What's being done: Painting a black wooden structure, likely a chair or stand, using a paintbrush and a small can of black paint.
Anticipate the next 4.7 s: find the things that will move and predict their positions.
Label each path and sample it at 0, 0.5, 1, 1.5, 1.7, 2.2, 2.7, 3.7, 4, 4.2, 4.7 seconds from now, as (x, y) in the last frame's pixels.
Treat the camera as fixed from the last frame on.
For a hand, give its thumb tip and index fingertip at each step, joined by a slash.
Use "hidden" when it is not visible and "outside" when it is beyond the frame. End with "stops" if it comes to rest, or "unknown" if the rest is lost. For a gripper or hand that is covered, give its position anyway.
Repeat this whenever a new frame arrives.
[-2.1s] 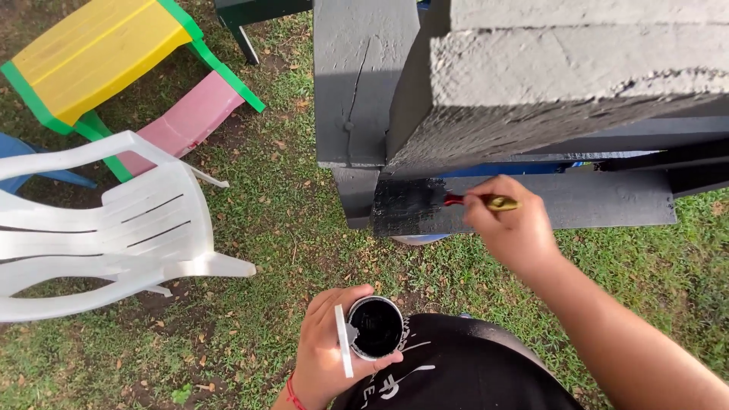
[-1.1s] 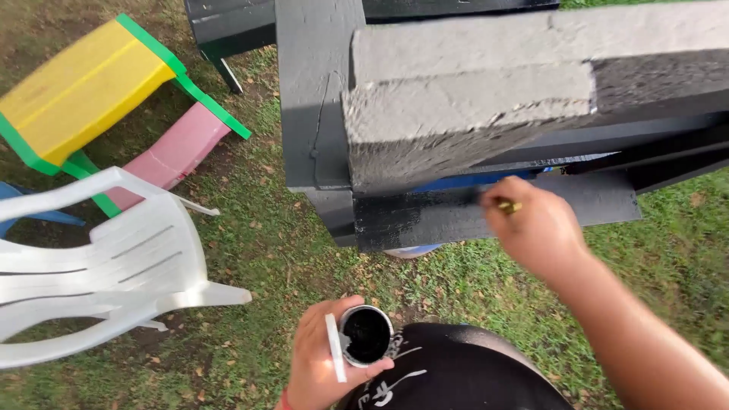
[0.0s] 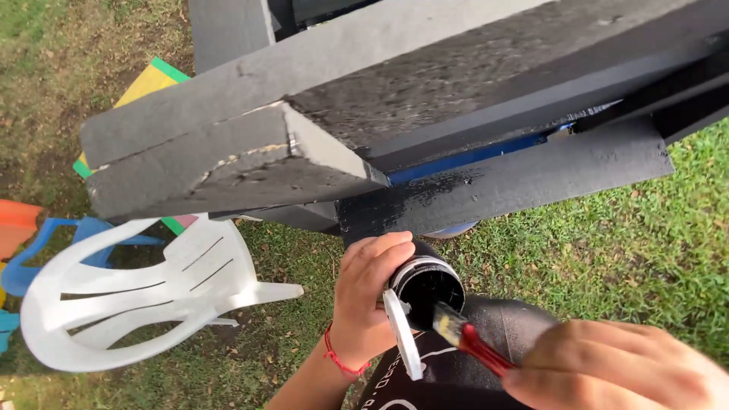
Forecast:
red-handled paintbrush: (484, 353) (445, 308) (478, 315) (569, 263) (565, 226) (505, 191) (503, 175) (543, 160) (548, 155) (492, 164) (592, 132)
small black paint can with white flip lid: (424, 287) (416, 289) (411, 279) (408, 259) (397, 266) (364, 288) (360, 291) (355, 301) (359, 307) (367, 306) (366, 309)
left hand: (426, 291)/(411, 250) (411, 298)/(397, 255) (409, 279)/(388, 248) (442, 282)/(394, 231) (429, 290)/(385, 243) (392, 307)/(351, 267) (388, 308)/(349, 272) (382, 322)/(342, 280) (386, 328)/(345, 283) (394, 329)/(355, 282) (392, 333)/(353, 284)
right hand: outside/(505, 382) (470, 372)/(448, 330) (478, 343)/(470, 311) (629, 247)/(601, 255) (612, 213)/(593, 223) (519, 198)/(508, 198) (513, 173)/(508, 176) (549, 163)/(553, 160) (541, 161)/(541, 153) (494, 156)/(487, 164) (590, 126)/(597, 129)

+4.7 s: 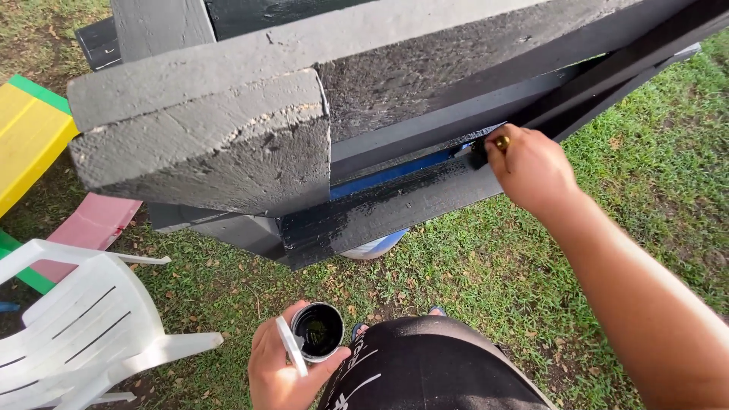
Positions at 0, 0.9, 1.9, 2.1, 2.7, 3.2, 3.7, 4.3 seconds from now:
red-handled paintbrush: (490, 149) (473, 156) (484, 168) (504, 161) (503, 164) (597, 196) (570, 262) (568, 238)
small black paint can with white flip lid: (316, 330) (313, 333) (333, 327) (343, 324) (431, 285) (477, 250) (490, 211) (503, 216)
left hand: (345, 350)/(300, 306) (341, 352)/(298, 310) (358, 343)/(319, 306) (368, 340)/(328, 300) (455, 294)/(419, 262) (500, 256)/(461, 223) (494, 218)/(474, 188) (500, 225)/(490, 192)
right hand: (489, 144)/(493, 147) (473, 153)/(468, 154) (492, 168)/(483, 172) (524, 151)/(510, 158) (504, 172)/(495, 167) (620, 216)/(611, 205) (583, 287)/(586, 271) (581, 255)/(552, 241)

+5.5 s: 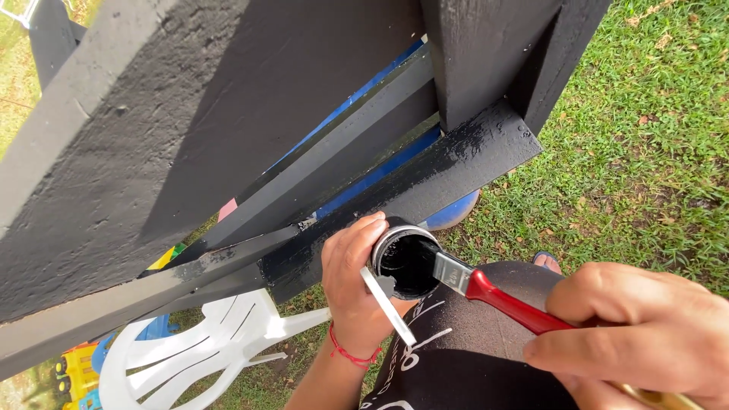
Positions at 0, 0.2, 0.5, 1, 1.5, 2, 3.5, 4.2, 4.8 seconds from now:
red-handled paintbrush: (518, 310) (539, 304) (583, 221) (583, 146) (569, 141) (559, 139) (536, 149) (571, 143) (589, 161)
small black paint can with white flip lid: (406, 260) (403, 250) (390, 242) (380, 270) (375, 280) (374, 281) (379, 283) stops
left hand: (428, 267)/(382, 228) (434, 259)/(383, 217) (426, 259)/(377, 221) (414, 285)/(363, 247) (408, 296)/(357, 257) (406, 298)/(360, 258) (411, 305)/(368, 257) stops
right hand: (543, 353)/(519, 350) (578, 361)/(547, 340) (641, 247)/(615, 240) (609, 142)/(596, 137) (570, 141)/(581, 144) (553, 153)/(568, 169) (538, 154)/(557, 180) (587, 148)/(600, 164) (602, 161)/(608, 172)

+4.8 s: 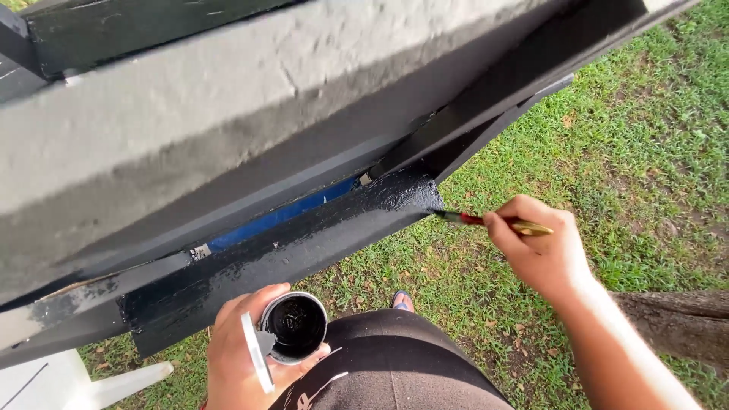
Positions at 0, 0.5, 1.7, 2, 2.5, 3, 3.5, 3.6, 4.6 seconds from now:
red-handled paintbrush: (478, 221) (460, 205) (352, 216) (399, 205) (351, 224) (300, 245) (243, 268) (249, 270) hidden
small black paint can with white flip lid: (292, 327) (252, 357) (155, 406) outside outside outside outside outside outside
left hand: (324, 349)/(284, 291) (287, 382)/(247, 315) outside/(151, 367) outside/(134, 369) outside/(103, 390) outside/(73, 406) outside outside outside/(84, 394)
right hand: (487, 222)/(489, 231) (462, 209)/(460, 214) (335, 219)/(337, 231) (395, 199)/(404, 206) (300, 246)/(303, 264) (340, 233)/(346, 261) (261, 252)/(258, 282) (269, 255)/(271, 289) (429, 211)/(420, 191)

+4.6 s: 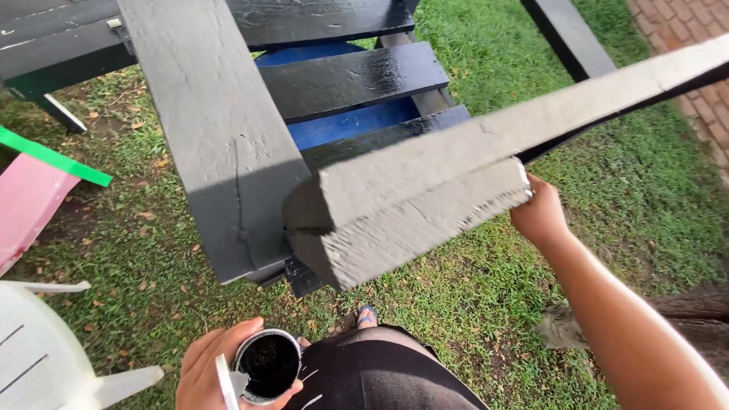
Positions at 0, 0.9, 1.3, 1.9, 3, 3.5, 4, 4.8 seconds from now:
red-handled paintbrush: hidden hidden hidden (380, 255) (464, 260) (505, 308) (547, 357) (604, 287)
small black paint can with white flip lid: (267, 366) (283, 364) (272, 376) (283, 367) (313, 363) (382, 330) (483, 301) (550, 278)
left hand: (300, 378)/(256, 324) (315, 385)/(270, 329) (307, 391)/(258, 340) (316, 388)/(268, 335) (328, 362)/(302, 326) (404, 367)/(379, 291) (482, 312)/(481, 268) (547, 286)/(540, 255)
right hand: (510, 196)/(499, 182) (447, 208)/(471, 228) (427, 240)/(425, 231) (389, 247)/(387, 266) (476, 273)/(465, 254) unknown

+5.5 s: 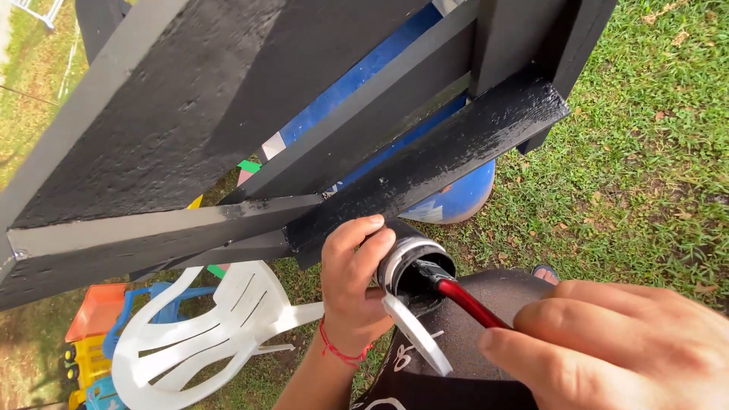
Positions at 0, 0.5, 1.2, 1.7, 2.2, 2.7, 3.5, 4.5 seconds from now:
red-handled paintbrush: (476, 310) (451, 296) (460, 262) (550, 259) (584, 153) (556, 137) (529, 121) (544, 133)
small black paint can with white flip lid: (412, 266) (403, 258) (418, 245) (389, 232) (363, 261) (361, 284) (367, 280) (386, 297)
left hand: (423, 274)/(389, 236) (420, 274)/(387, 220) (427, 253)/(393, 218) (395, 232)/(358, 213) (395, 271)/(346, 240) (391, 296)/(343, 261) (397, 297)/(344, 259) (384, 309)/(364, 272)
right hand: (512, 371)/(489, 341) (464, 328)/(469, 316) (502, 278)/(482, 309) (627, 301)/(602, 291) (641, 152)/(636, 140) (584, 124)/(581, 130) (536, 107)/(539, 116) (550, 140)/(549, 158)

